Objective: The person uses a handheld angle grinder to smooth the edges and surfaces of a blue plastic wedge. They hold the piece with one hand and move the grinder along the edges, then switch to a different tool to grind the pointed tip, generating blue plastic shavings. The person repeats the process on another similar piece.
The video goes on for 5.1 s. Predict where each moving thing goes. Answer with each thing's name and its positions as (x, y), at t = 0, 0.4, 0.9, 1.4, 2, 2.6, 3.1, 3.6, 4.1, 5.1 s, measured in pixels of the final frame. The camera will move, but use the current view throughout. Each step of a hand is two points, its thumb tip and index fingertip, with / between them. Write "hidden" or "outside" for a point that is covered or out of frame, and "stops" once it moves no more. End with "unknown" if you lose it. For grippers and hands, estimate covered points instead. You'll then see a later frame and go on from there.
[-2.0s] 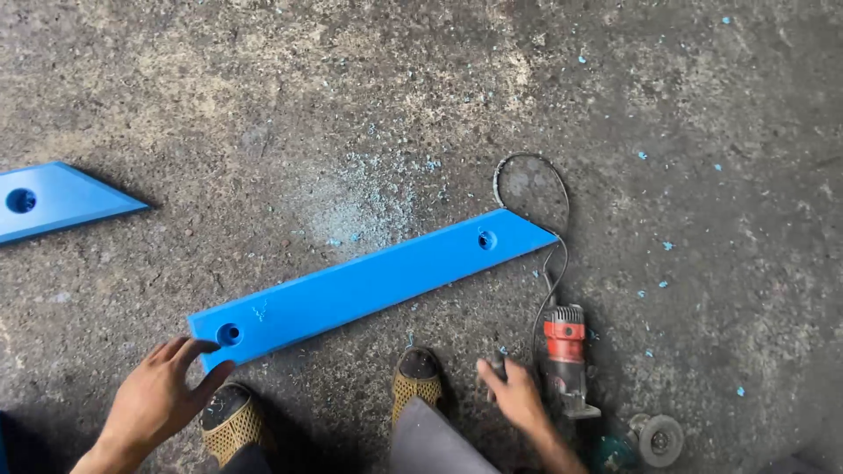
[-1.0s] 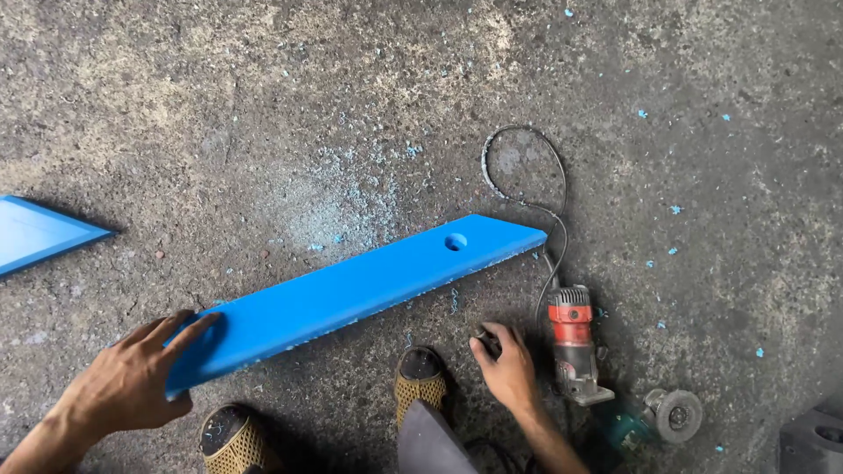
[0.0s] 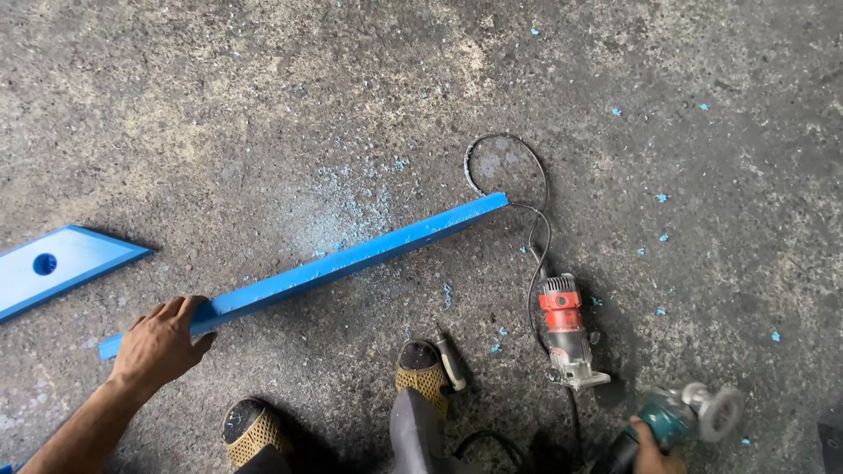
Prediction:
blue plastic wedge plank: (316, 271) (314, 259) (286, 248) (286, 248) (286, 248) (291, 264) (296, 275) (296, 276) (293, 275) (302, 271)
teal angle grinder: (661, 425) (600, 397) (505, 303) (532, 285) (536, 287) (527, 284) (546, 258) (543, 247) (527, 249) (480, 272)
left hand: (211, 335)/(199, 303) (229, 330)/(222, 278) (487, 424)/(484, 381) (495, 383)/(476, 344) (367, 269)/(339, 224) (319, 284)/(298, 255) (317, 291)/(303, 271) (319, 289)/(304, 272) stops
right hand: (623, 416)/(645, 419) (609, 421)/(574, 376) (501, 324)/(488, 290) (511, 313)/(509, 299) (523, 310)/(529, 294) (510, 305)/(546, 265) (529, 278)/(572, 239) (524, 270)/(563, 229) (511, 274)/(552, 230) (469, 298)/(510, 250)

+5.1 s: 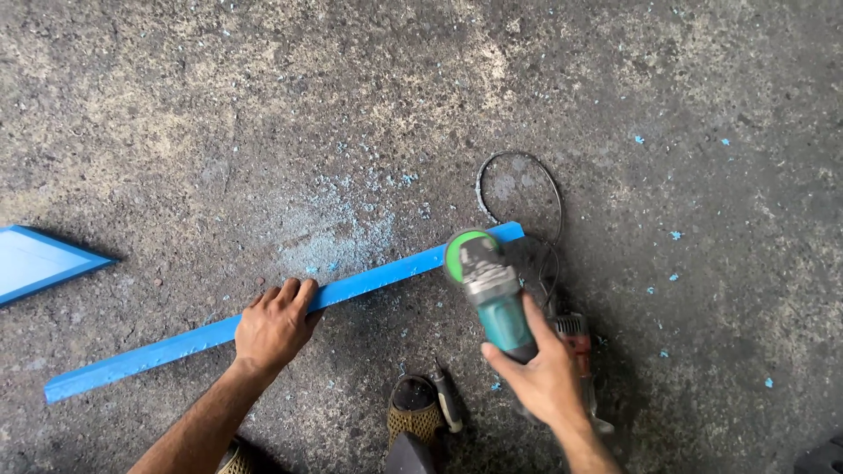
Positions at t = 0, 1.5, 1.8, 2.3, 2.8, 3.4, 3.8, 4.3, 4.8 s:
blue plastic wedge plank: (306, 302) (287, 306) (282, 308) (285, 305) (305, 317) (306, 319) (297, 315) (299, 321) (264, 332)
teal angle grinder: (503, 317) (506, 314) (446, 333) (605, 321) (483, 376) (541, 344) (567, 338) (472, 343) (453, 338)
left hand: (322, 311)/(306, 292) (319, 310)/(305, 289) (318, 312)/(304, 288) (288, 328)/(282, 292) (210, 369)/(210, 332) (199, 382)/(208, 337) (204, 366)/(211, 323) (194, 374)/(183, 347) (194, 375)/(186, 357)
right hand: (488, 342)/(533, 291) (475, 345)/(526, 293) (439, 364)/(477, 300) (580, 330)/(597, 311) (460, 395)/(483, 366) (514, 356)/(532, 339) (545, 345)/(560, 330) (445, 359)/(472, 334) (421, 359)/(455, 334)

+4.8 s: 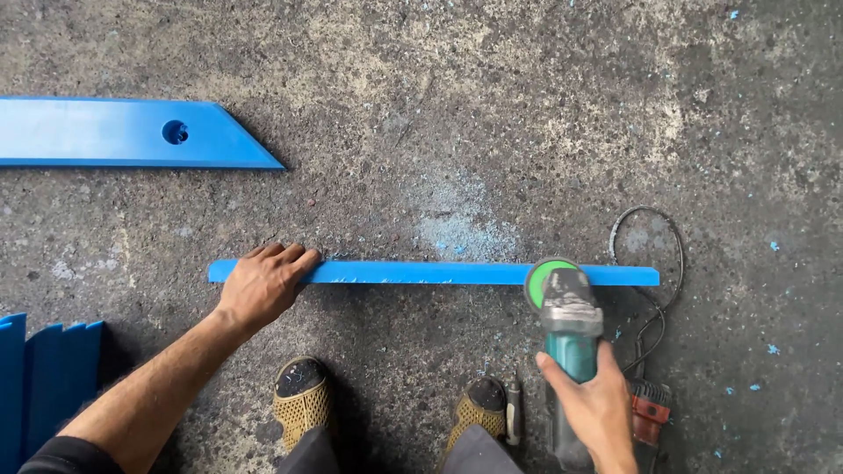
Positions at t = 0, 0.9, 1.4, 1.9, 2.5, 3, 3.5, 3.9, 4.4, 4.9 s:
blue plastic wedge plank: (435, 273) (431, 276) (434, 283) (418, 284) (406, 287) (412, 297) (414, 303) (405, 297) (410, 299) (403, 302)
teal angle grinder: (572, 353) (451, 344) (430, 348) (426, 336) (410, 329) (381, 332) (386, 338) (415, 333) (384, 328) (331, 315)
left hand: (310, 278)/(309, 259) (301, 281)/(310, 259) (293, 282)/(306, 260) (226, 286)/(238, 261) (230, 287)/(225, 267) (236, 295)/(229, 267) (233, 295)/(232, 262) (232, 295)/(233, 265) (245, 289)/(236, 258) (247, 292)/(237, 261)
right hand: (537, 358)/(569, 350) (434, 368)/(468, 329) (411, 370)/(441, 315) (406, 360)/(428, 291) (388, 359)/(411, 300) (358, 361)/(381, 300) (360, 369)/(386, 307) (386, 362)/(410, 304) (348, 357)/(371, 282) (308, 355)/(333, 282)

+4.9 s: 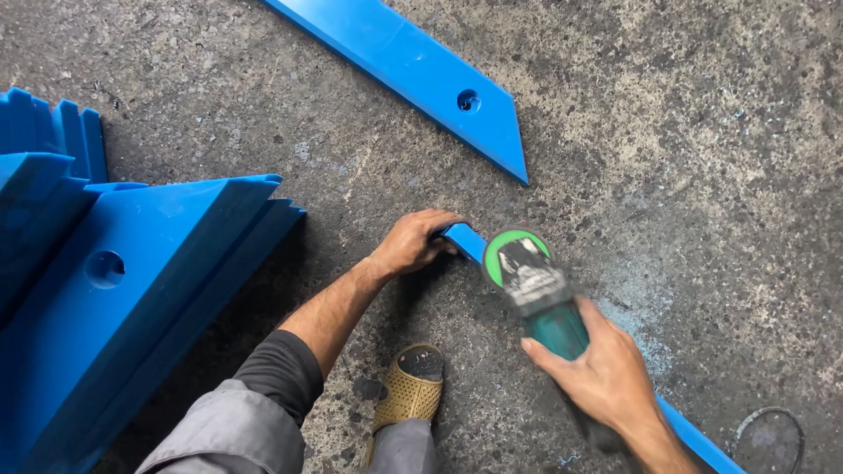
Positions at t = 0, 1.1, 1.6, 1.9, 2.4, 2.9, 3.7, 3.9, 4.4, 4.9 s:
blue plastic wedge plank: (599, 350) (680, 397) (676, 390) (639, 352) (597, 332) (607, 334) (591, 323) (586, 316) (615, 343) (628, 350)
teal angle grinder: (556, 327) hidden hidden hidden outside outside outside outside outside (591, 412)
left hand: (450, 251)/(466, 223) (596, 294)/(577, 250) (552, 254)/(550, 200) (485, 233)/(478, 225) (456, 239)/(463, 245) (472, 274)/(467, 241) (462, 249)/(455, 233) (461, 248)/(454, 233) (472, 289)/(471, 245) (459, 275)/(467, 248)

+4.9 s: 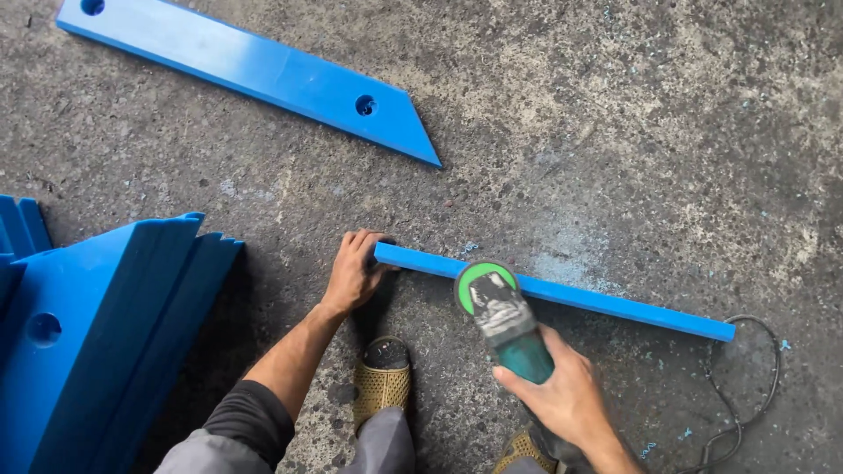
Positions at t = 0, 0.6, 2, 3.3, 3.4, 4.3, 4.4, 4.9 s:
blue plastic wedge plank: (553, 292) (558, 293) (554, 286) (541, 289) (537, 290) (539, 258) stops
teal angle grinder: (523, 354) (505, 331) (494, 323) (612, 419) (622, 439) outside outside (685, 473)
left hand: (388, 264)/(387, 237) (385, 264)/(382, 240) (387, 264)/(382, 238) (393, 272)/(379, 232) (401, 274)/(387, 230) (506, 352)/(512, 330) (554, 467)/(550, 433) outside/(514, 446)
right hand: (503, 367)/(536, 327) (497, 345)/(531, 304) (480, 337)/(517, 296) (591, 425)/(605, 395) (598, 450)/(602, 422) outside/(612, 463) (635, 465)/(626, 444) (619, 440)/(615, 424)

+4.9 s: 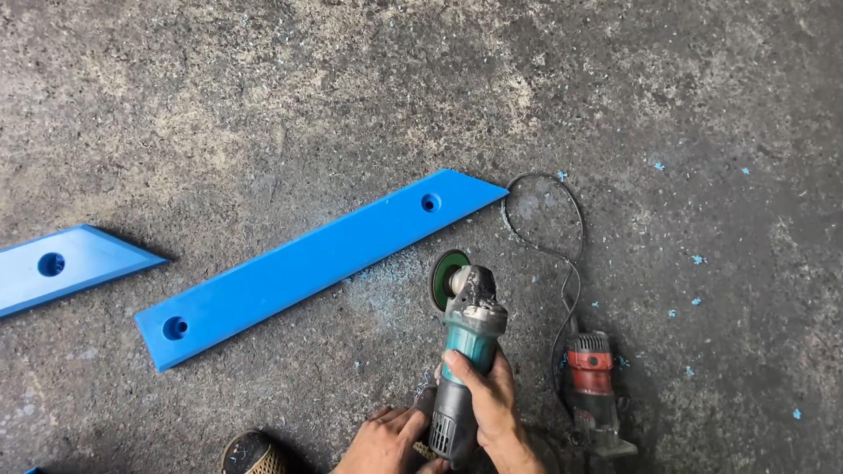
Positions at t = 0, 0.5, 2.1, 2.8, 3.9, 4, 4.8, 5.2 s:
blue plastic wedge plank: (320, 262) (320, 262) (329, 277) (251, 349) (241, 342) stops
teal angle grinder: (468, 355) (478, 357) (692, 473) (695, 450) stops
red corded trim router: (593, 386) (593, 386) (593, 386) (609, 375) (534, 304) (531, 293) (473, 287) (440, 289)
left hand: (438, 461)/(420, 418) (446, 473)/(457, 429) (315, 319)/(293, 252) (212, 384)/(210, 315) (548, 394)/(557, 355) (552, 386)/(569, 364) (485, 373)/(482, 313) (394, 362)/(373, 285)
right hand: (448, 358)/(456, 341) (502, 380)/(459, 333) (655, 463)/outside (583, 395)/(613, 392) (507, 373)/(496, 346) (519, 363)/(514, 347) (484, 366)/(492, 335) (451, 377)/(463, 330)

